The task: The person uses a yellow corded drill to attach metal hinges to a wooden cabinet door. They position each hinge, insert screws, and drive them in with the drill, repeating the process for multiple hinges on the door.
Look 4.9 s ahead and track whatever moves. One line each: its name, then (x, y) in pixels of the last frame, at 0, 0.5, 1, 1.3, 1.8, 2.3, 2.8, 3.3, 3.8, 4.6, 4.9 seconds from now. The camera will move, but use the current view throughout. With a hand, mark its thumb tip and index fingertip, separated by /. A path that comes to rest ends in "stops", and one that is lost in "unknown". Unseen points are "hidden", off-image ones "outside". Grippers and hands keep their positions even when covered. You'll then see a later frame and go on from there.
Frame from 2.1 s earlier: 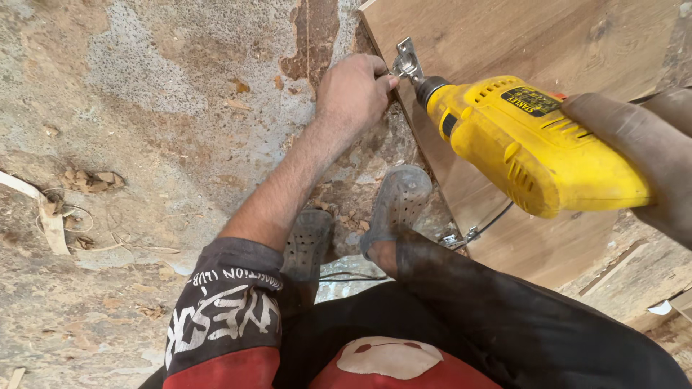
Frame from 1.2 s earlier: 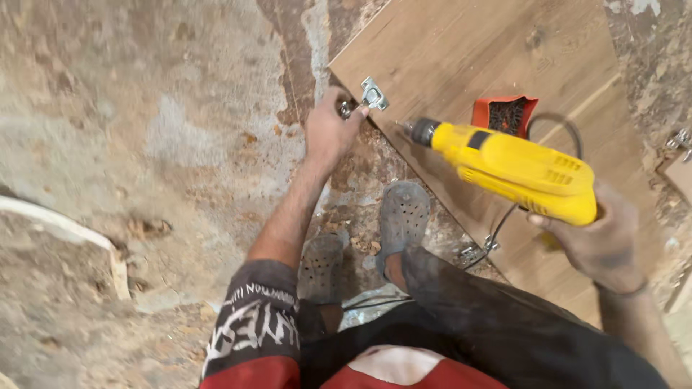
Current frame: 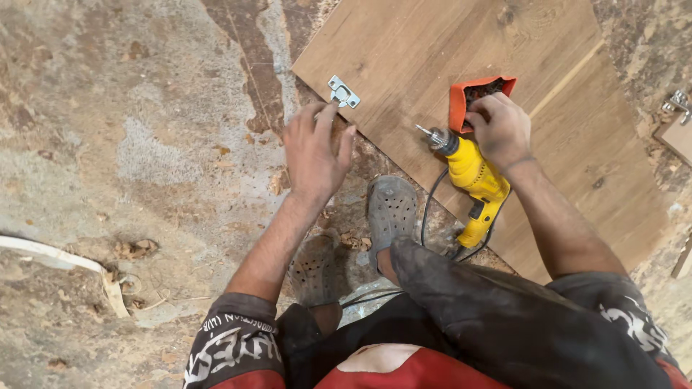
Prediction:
yellow corded drill: (476, 178) (476, 178) (476, 178) (478, 178) (475, 166) (491, 111) (475, 85) (469, 92) (446, 93) (414, 71) (407, 74)
small dark screw: hidden (483, 113) (407, 129) (420, 123) (412, 102) (376, 78) (360, 74) (359, 75) hidden hidden hidden
left hand: (349, 130)/(332, 108) (395, 159)/(393, 151) (395, 130)/(402, 124) (417, 105)/(425, 103) (404, 101)/(414, 95) (377, 82)/(384, 69) (372, 82)/(371, 63) (377, 86)/(369, 64) (362, 109)/(355, 105) (351, 102)/(339, 102) (352, 99)/(339, 99)
right hand: (468, 113)/(474, 109) (476, 114)/(485, 110) (486, 150)/(518, 140) (513, 163)/(495, 160) (533, 175)/(472, 159) (535, 164)/(559, 98) (524, 140)/(551, 58) (531, 151)/(544, 65) (504, 155)/(519, 47) (491, 128)/(479, 38) (497, 133)/(471, 34)

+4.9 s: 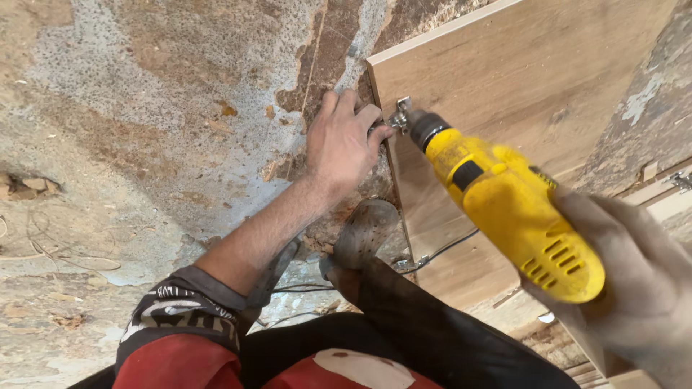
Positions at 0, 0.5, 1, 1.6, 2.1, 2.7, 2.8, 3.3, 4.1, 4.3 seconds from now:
yellow corded drill: (506, 209) (496, 217) (509, 227) (490, 259) (480, 300) (298, 370) (284, 368) (264, 342) hidden hidden
orange box of screws: (494, 192) (494, 192) (494, 192) (494, 192) (494, 192) (462, 206) (447, 241) (367, 318) (400, 308) (400, 308)
left hand: (389, 129)/(374, 118) (385, 120)/(370, 105) (376, 124)/(368, 103) (372, 118)/(366, 103) (353, 155)/(362, 135) (425, 200)/(460, 181) (414, 229)/(451, 214) (342, 301)/(365, 309) (412, 169)/(443, 165) (416, 85)/(460, 38)
right hand: (525, 273)/(566, 197) (500, 249)/(534, 172) (489, 237)/(545, 155) (487, 252)/(492, 195) (462, 313)/(465, 291) (287, 366)/(266, 342) (273, 362)/(254, 336) (253, 332)/(237, 317) (378, 261)/(373, 266) (365, 265)/(362, 266)

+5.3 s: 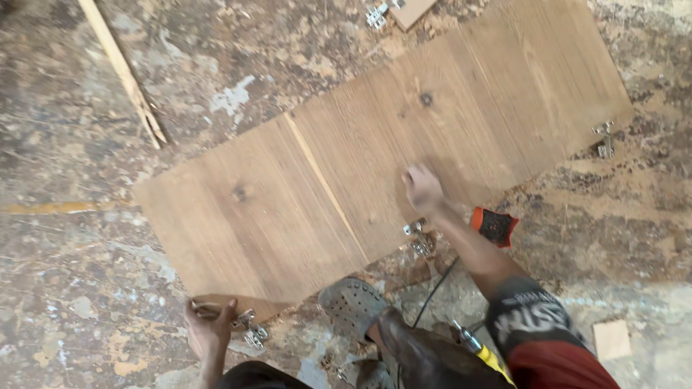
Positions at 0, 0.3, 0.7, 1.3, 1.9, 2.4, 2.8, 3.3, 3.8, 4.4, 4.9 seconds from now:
left hand: (236, 300)/(184, 298) (235, 300)/(189, 296) (239, 290)/(199, 283) (238, 296)/(201, 294) (239, 288)/(206, 296) (237, 285)/(211, 289) (235, 283)/(203, 290) (284, 256)/(280, 241) (379, 313)/(385, 296) (388, 293)/(394, 268) outside
right hand: (400, 169)/(401, 169) (423, 321)/(416, 306) (407, 235)/(422, 233) (409, 232)/(416, 229) (407, 221)/(417, 222) (406, 215)/(419, 221) (405, 217)/(418, 224) (396, 223)/(415, 206) (316, 291)/(317, 282) (307, 292)/(309, 286) (326, 280)/(329, 274)

